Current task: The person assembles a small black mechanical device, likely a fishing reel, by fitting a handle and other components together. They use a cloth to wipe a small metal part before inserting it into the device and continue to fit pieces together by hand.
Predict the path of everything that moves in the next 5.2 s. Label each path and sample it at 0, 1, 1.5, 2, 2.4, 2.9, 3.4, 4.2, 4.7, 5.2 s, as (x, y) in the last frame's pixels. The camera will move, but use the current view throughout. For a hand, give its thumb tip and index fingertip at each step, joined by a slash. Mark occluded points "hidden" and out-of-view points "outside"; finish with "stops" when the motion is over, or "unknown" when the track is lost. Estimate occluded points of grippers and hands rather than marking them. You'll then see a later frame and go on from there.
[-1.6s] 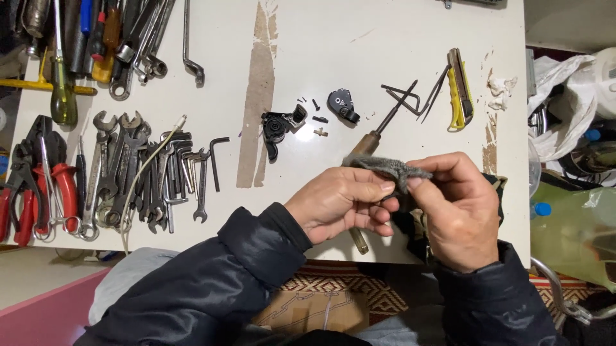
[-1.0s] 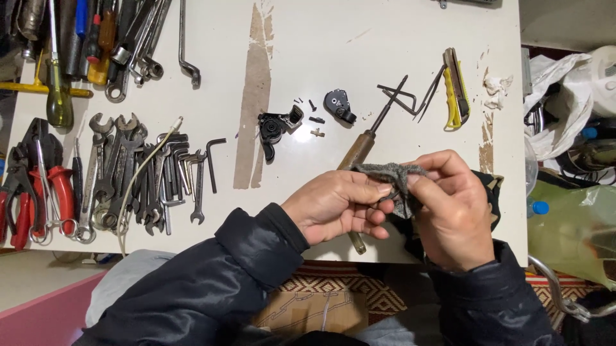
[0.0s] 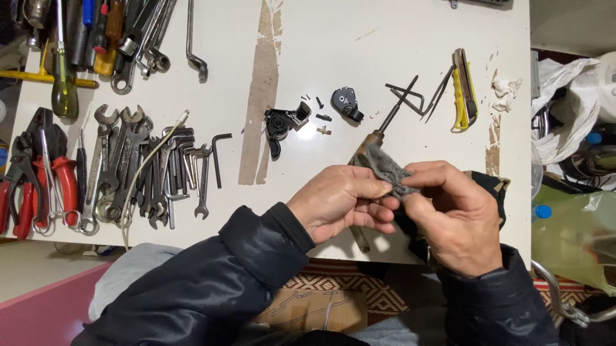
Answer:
grey cloth rag: (387, 168) (421, 169) (407, 177) (414, 174) (411, 179) (410, 178) (397, 167) (422, 179) (404, 185) (400, 191)
small black T-shaped part: hidden (402, 181) (402, 179) (402, 177) hidden hidden hidden (393, 172) (402, 164) hidden
left hand: (391, 189)/(392, 192) (395, 179)/(404, 186) (394, 184)/(401, 184) (393, 183)/(404, 180) (395, 188)/(405, 187) (391, 184)/(401, 178) (391, 181)/(396, 184) (386, 177)/(396, 172) (392, 171)/(402, 164) (411, 181)/(403, 179)
right hand: (411, 196)/(406, 186) (441, 174)/(448, 159) (423, 179)/(426, 166) (436, 169)/(439, 157) (423, 176)/(424, 163) (418, 179)/(419, 165) (418, 182)/(406, 172) (446, 174)/(448, 162) (406, 188)/(408, 173) (400, 187)/(411, 182)

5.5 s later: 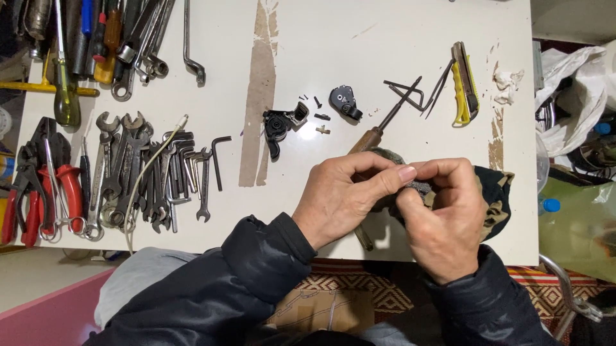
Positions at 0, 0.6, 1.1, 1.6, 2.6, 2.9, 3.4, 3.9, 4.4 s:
grey cloth rag: (404, 183) (412, 171) (399, 193) (403, 190) (407, 196) (408, 192) (410, 200) (413, 206) (406, 182)
left hand: (410, 172)/(406, 179) (389, 181)/(391, 170) (387, 182)/(395, 168) (391, 188)/(397, 170) (386, 181)/(396, 167) (388, 185)/(400, 170) (386, 179)/(395, 168) (390, 195)/(400, 181) (390, 179)/(401, 168)
right hand: (408, 184)/(417, 173) (431, 169)/(436, 152) (410, 180)/(405, 171) (413, 186)/(409, 175) (417, 182)/(414, 173) (419, 173)/(419, 165) (417, 187)/(415, 180) (421, 184)/(418, 178) (411, 180)/(413, 169)

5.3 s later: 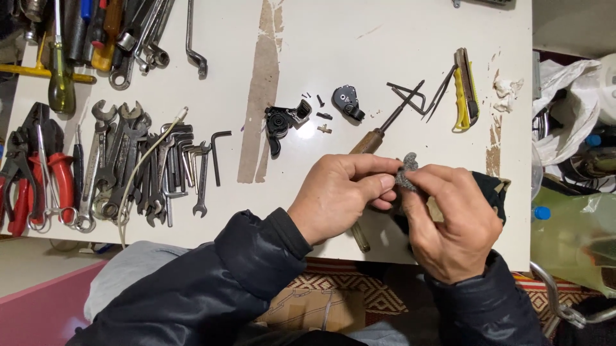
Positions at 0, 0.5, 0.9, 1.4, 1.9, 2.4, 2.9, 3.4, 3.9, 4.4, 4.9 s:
grey cloth rag: (407, 178) (401, 187) (404, 179) (410, 182) (402, 175) (397, 197) (408, 184) (414, 183) (448, 146) stops
small black T-shaped part: hidden hidden hidden (397, 167) (395, 167) (392, 167) (394, 172) (397, 177) (395, 173) (377, 181) hidden
left hand: (390, 181)/(402, 167) (389, 177)/(401, 165) (390, 176)/(400, 162) (390, 173)/(400, 160) (386, 174)/(398, 166) (382, 169)/(394, 158) (391, 175)/(404, 172) (388, 175)/(403, 165) (383, 177)/(391, 159) (366, 179)/(378, 164) (345, 164)/(350, 155)
right hand: (407, 180)/(408, 173) (405, 185)/(400, 179) (412, 183)/(408, 173) (420, 177)/(416, 172) (409, 177)/(406, 170) (415, 181)/(417, 171) (416, 180)/(418, 169) (426, 170)/(432, 159) (482, 162)/(487, 142) (389, 180)/(378, 168) (384, 165)/(376, 161)

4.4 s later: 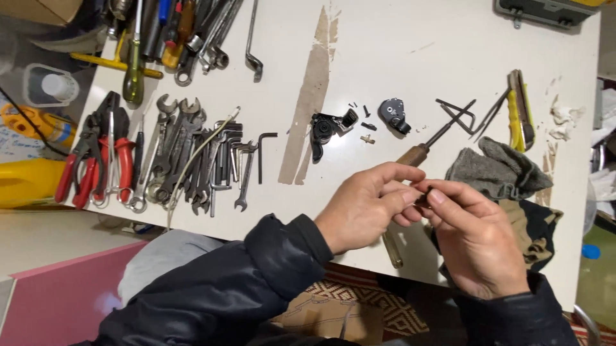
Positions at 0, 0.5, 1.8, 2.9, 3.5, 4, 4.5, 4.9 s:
black mechanism body with lever: (325, 128) (325, 128) (333, 125) (389, 180) (399, 185) stops
left hand: (414, 194)/(426, 180) (396, 177)/(398, 169) (315, 138)/(320, 121) (413, 198)/(383, 151) (399, 181)/(398, 173) (398, 177)/(395, 168) (399, 175)/(398, 167) (397, 174)/(399, 164)
right hand: (436, 197)/(425, 184) (435, 182)/(427, 177) (413, 181)/(406, 176) (424, 166)/(421, 160) (417, 177)/(420, 168) (411, 186)/(420, 163) stops

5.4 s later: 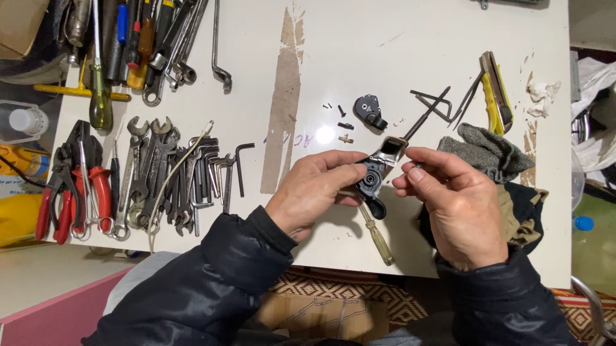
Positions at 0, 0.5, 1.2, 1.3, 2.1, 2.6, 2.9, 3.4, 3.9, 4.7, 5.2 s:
small black T-shaped part: (418, 167) (422, 154) (396, 167) (395, 167) (392, 168) (395, 168) (395, 169) (388, 172) (384, 176) (385, 179) hidden
black mechanism body with lever: (372, 178) (369, 174) (372, 180) (372, 181) (372, 183) (373, 184) (372, 184) (372, 187) (372, 192) stops
left hand: (365, 169)/(370, 160) (361, 160)/(367, 157) (361, 159)/(379, 160) (360, 159)/(377, 159) (364, 159)/(380, 160) (363, 158)/(382, 159) (362, 158)/(382, 159) (363, 164)/(381, 158) (372, 168)/(384, 167) (372, 169)/(380, 168) (370, 164)/(386, 168)
right hand: (409, 172)/(407, 154) (416, 169)/(421, 139) (405, 174)/(403, 162) (402, 176)/(401, 163) (401, 178)/(400, 169) (405, 176)/(402, 167) (405, 177)/(403, 169) (402, 177)/(399, 173) (396, 177)/(392, 172) (398, 182)/(399, 177) (393, 183)/(397, 188)

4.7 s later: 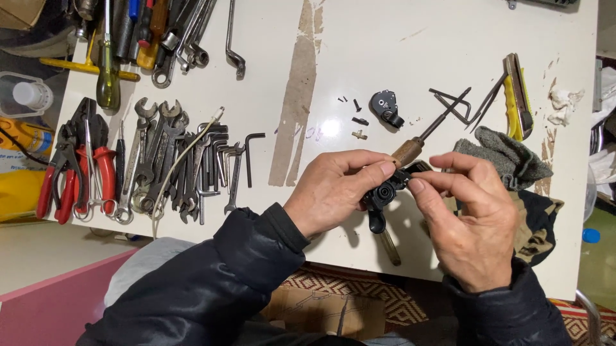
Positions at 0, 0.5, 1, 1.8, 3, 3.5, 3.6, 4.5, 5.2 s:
black mechanism body with lever: (384, 192) (387, 191) (389, 194) (387, 194) (389, 195) (389, 195) (389, 195) (394, 203) (394, 212)
left hand: (391, 166)/(398, 166) (390, 161)/(404, 167) (385, 157)/(403, 170) (385, 170)/(402, 170) (384, 175)/(404, 172) (385, 173)/(403, 173) (385, 174)/(403, 172) (386, 187)/(396, 181) (390, 191)/(398, 194)
right hand: (417, 182)/(418, 177) (412, 183)/(415, 188) (416, 185)/(417, 195) (412, 188)/(412, 193) (415, 187)/(445, 178) (410, 189)/(443, 175) (409, 190)/(443, 174) (414, 184)/(419, 174) (403, 189)/(412, 177)

